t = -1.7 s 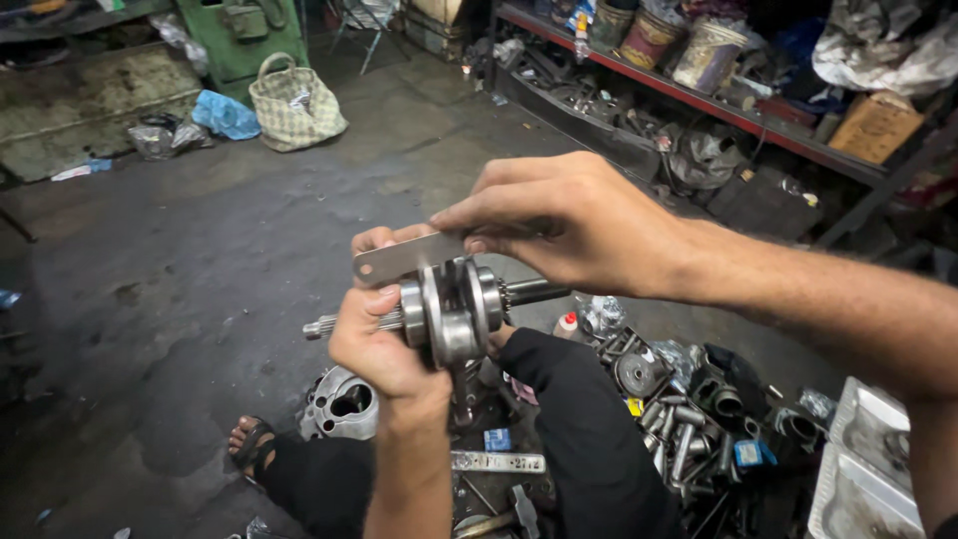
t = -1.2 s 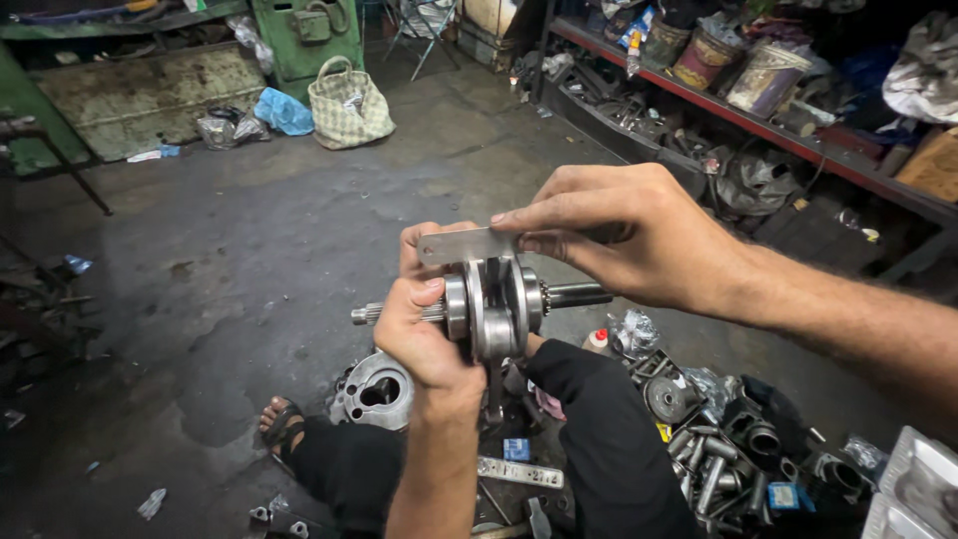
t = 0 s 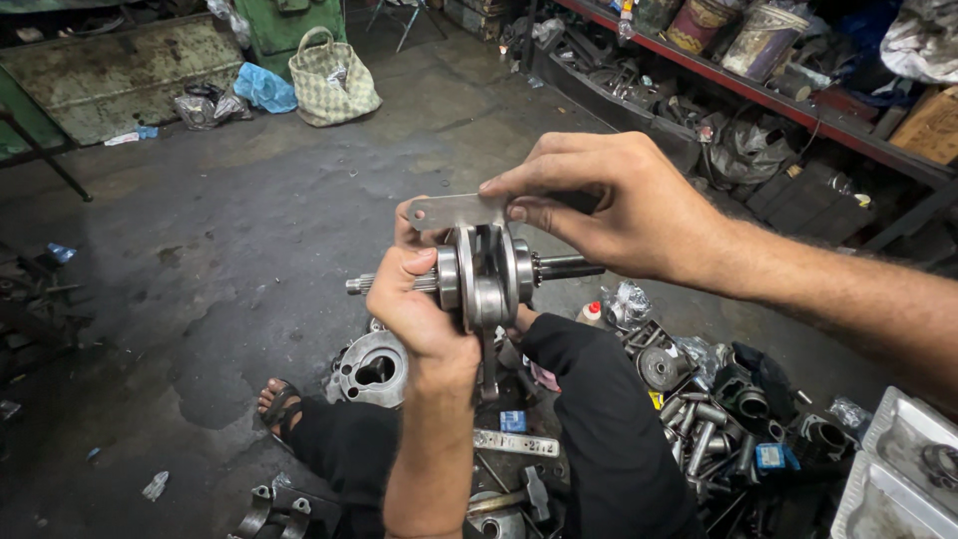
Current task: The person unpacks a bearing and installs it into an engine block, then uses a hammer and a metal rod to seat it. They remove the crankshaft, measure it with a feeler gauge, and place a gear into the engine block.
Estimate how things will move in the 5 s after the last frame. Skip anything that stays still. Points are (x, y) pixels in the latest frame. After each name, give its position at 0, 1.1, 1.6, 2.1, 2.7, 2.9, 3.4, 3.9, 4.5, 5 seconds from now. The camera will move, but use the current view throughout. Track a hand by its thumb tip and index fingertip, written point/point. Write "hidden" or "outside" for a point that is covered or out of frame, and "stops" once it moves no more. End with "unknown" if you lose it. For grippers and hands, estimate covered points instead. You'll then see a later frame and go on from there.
crankshaft with connecting rod: (484, 277) (391, 281) (395, 282) (399, 283) (501, 260) (500, 265) (493, 271) (504, 274) (523, 292) (520, 288)
flat steel ruler: (457, 211) (671, 226) (889, 431) (898, 441) stops
left hand: (420, 255)/(427, 204) (334, 301)/(343, 244) unknown
right hand: (516, 219)/(487, 192) (701, 228)/(679, 186) (884, 432)/(860, 419) (613, 344)/(600, 319) (660, 299)/(687, 358) (631, 349)/(661, 389) (550, 354)/(548, 346) (518, 332)/(553, 340) (614, 375)/(608, 383) (573, 401)/(550, 397)

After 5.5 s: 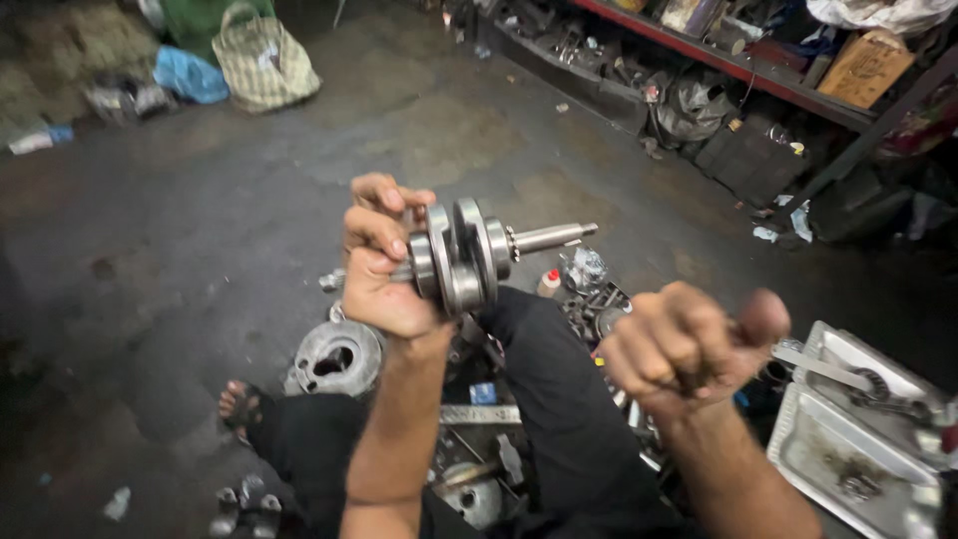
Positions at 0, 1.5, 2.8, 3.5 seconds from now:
crankshaft with connecting rod: (458, 256) (441, 258) (436, 257) (494, 237)
left hand: (387, 252)/(394, 250) (364, 268)/(373, 266) (357, 259)/(367, 261) (453, 242)/(460, 234)
right hand: (751, 284)/(718, 375) (561, 355)/(556, 345) (533, 340)/(550, 379) (524, 336)/(537, 342)

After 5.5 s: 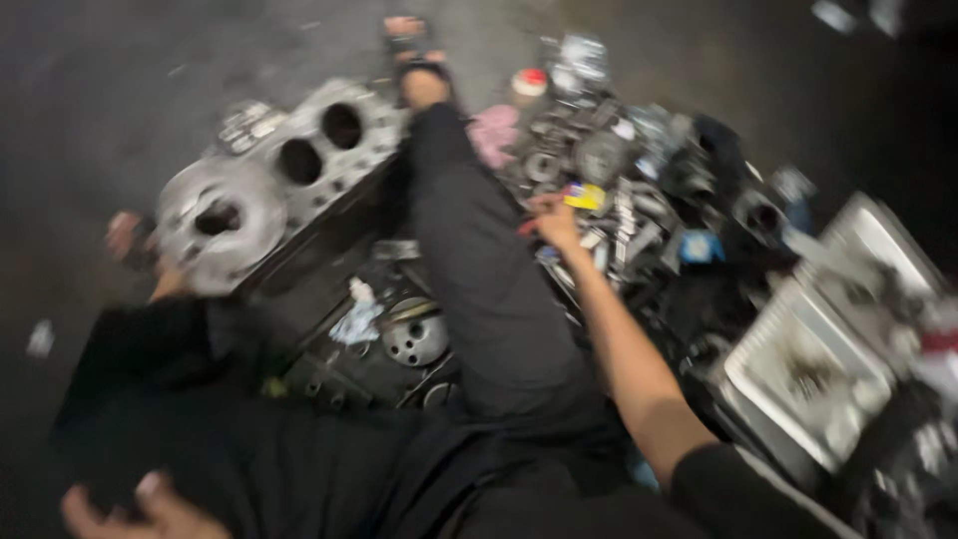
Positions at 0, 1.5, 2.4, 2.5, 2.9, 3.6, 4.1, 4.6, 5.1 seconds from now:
red-handled flat tool: (536, 222) (469, 245) stops
round clutch plate assembly: hidden (367, 110) (366, 125) (367, 122) (364, 119) (373, 132) (379, 140) (331, 172) (350, 176)
left hand: (161, 467)/(78, 501) (225, 410)/(130, 435) (185, 437)/(112, 457) (183, 439)/(111, 458) (182, 440)/(125, 451) (178, 435)/(121, 444) (178, 444)/(129, 452) stops
right hand: (527, 196)/(524, 200) (362, 47)/(361, 93) (381, 165)/(380, 134) (388, 172)/(384, 146) (392, 126)/(386, 124) (442, 13)/(445, 16) (399, 176)/(381, 154) (390, 192)/(343, 157) (366, 142)/(351, 148)

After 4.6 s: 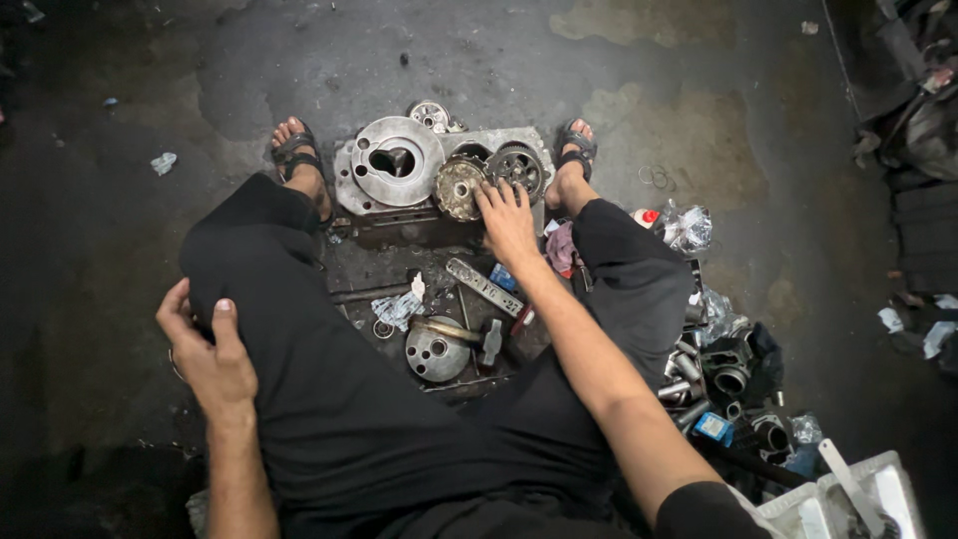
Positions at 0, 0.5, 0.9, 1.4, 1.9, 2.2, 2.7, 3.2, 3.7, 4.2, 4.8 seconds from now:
round clutch plate assembly: (461, 189) (481, 199) (330, 342) hidden hidden hidden hidden hidden hidden hidden hidden
toothed clutch basket gear: (515, 169) (515, 169) (515, 169) (515, 169) (515, 169) (515, 169) (518, 173) (551, 138) (512, 146) (463, 171) (465, 187)
left hand: (224, 303)/(185, 281) (235, 300)/(189, 280) (324, 348)/(324, 299) (204, 483)/(184, 458) (304, 215)/(276, 214) (386, 159)/(368, 149) (417, 244)/(404, 226) (418, 237)/(404, 214) (476, 182)/(456, 113) (477, 226)/(474, 122) (473, 239)/(486, 146)
right hand: (490, 231)/(479, 185) (512, 184)/(495, 181) (442, 297)/(423, 253) (478, 297)/(472, 287) (471, 294)/(469, 282) (501, 214)/(509, 192) (505, 223)/(508, 145) (532, 143)/(556, 114) (565, 111)/(497, 118) (500, 144)/(452, 153) (497, 169)/(453, 172)

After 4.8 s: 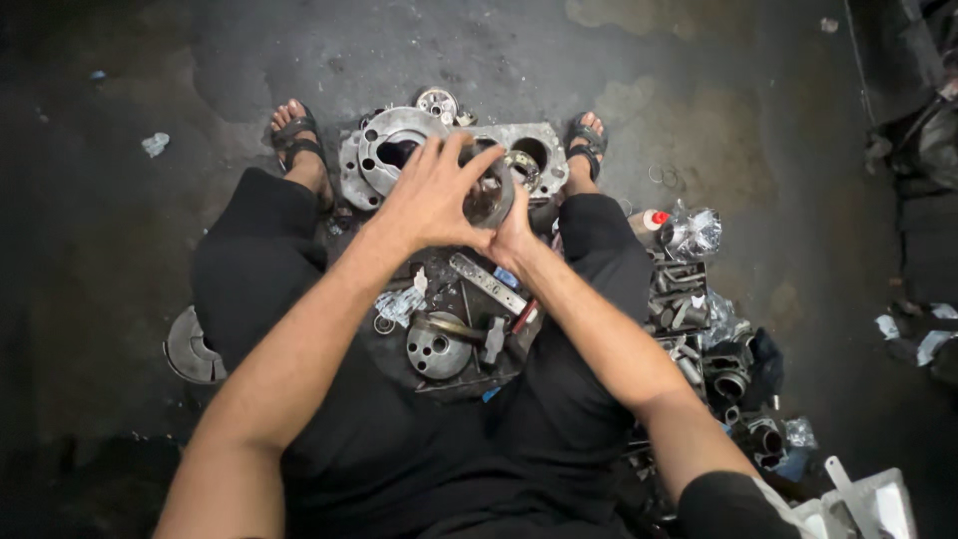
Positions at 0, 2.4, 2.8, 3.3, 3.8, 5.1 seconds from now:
toothed clutch basket gear: (479, 187) hidden (377, 131) (512, 200) (642, 326) (645, 334)
left hand: (484, 240)/(502, 144) (361, 103)/(338, 52) (378, 123)/(380, 63) (495, 194)/(521, 151) (426, 136)/(420, 94) (412, 144)/(419, 135)
right hand: (508, 165)/(462, 166) (718, 304)/(767, 253) (505, 246)/(508, 186) (484, 263)/(508, 212) (603, 322)/(636, 317) (622, 347)/(648, 337)

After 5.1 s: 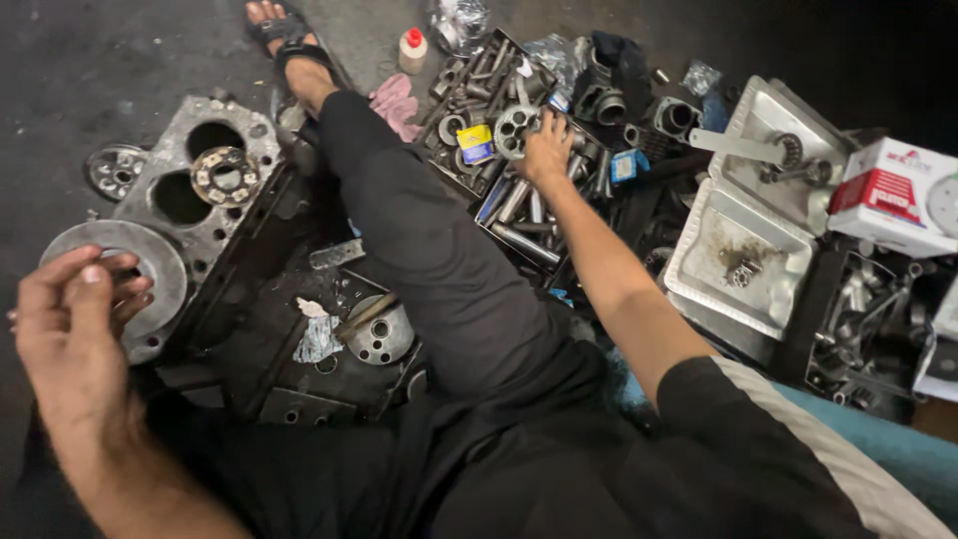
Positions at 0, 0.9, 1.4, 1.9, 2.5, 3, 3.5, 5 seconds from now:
left hand: (93, 274)/(90, 256) (120, 287)/(131, 287) (187, 42)/(137, 24) outside (214, 248)/(179, 247) (143, 328)/(116, 324) (101, 339)/(74, 340) (100, 346)/(73, 353)
right hand: (509, 165)/(520, 134) (433, 67)/(429, 55) (390, 228)/(368, 210) (399, 186)/(378, 179) (350, 303)/(331, 274) (475, 145)/(488, 117) (472, 271)/(483, 231) (434, 297)/(456, 259)

